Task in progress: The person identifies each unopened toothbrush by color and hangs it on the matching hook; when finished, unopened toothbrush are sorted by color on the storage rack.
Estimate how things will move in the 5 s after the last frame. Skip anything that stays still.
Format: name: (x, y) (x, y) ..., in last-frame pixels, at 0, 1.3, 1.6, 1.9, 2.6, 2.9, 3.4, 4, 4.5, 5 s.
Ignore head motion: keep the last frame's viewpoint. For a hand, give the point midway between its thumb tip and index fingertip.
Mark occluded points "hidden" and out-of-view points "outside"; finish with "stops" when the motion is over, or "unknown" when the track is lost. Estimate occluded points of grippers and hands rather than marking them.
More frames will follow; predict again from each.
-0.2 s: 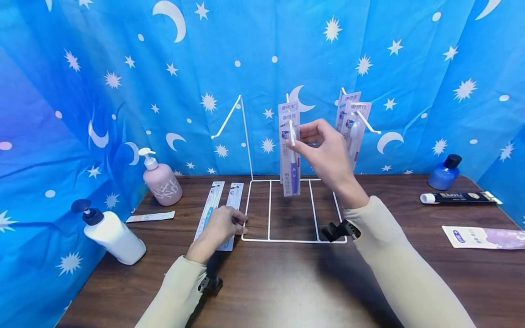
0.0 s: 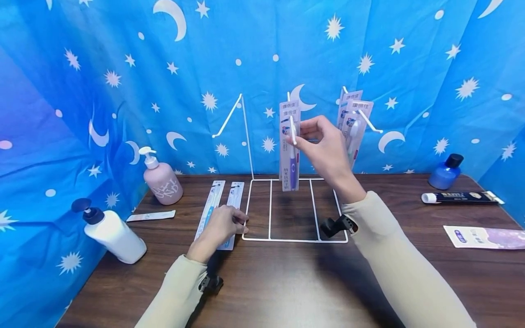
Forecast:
left hand: (251, 223) (252, 223) (252, 224) (252, 224) (252, 224) (252, 224) (252, 223) (253, 222) (247, 203) (237, 183)
right hand: (297, 132) (331, 157) (351, 168) (360, 179) (355, 202) (351, 212) (345, 220) stops

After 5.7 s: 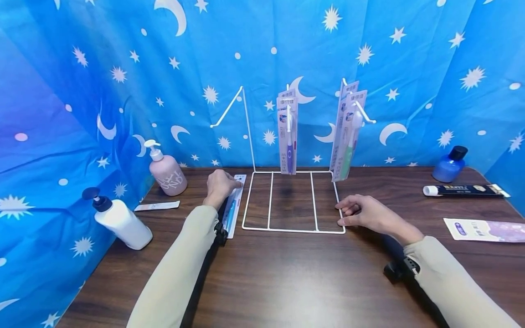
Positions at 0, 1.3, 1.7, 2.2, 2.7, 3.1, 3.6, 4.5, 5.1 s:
packaged blue toothbrush: (233, 206) (241, 186) (233, 172) (219, 165) (218, 166) (221, 166) (227, 154) (239, 137) (240, 133)
left hand: (242, 185) (248, 162) (232, 149) (216, 143) (214, 142) (218, 141) (226, 133) (235, 120) (223, 150)

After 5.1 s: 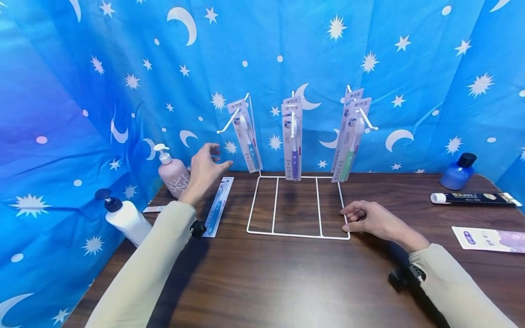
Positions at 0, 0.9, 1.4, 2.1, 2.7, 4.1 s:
packaged blue toothbrush: (217, 207) (220, 206) (219, 201) (219, 184) (214, 164) hidden
left hand: (229, 154) (227, 190) (225, 188) (218, 165) (203, 149) (229, 139)

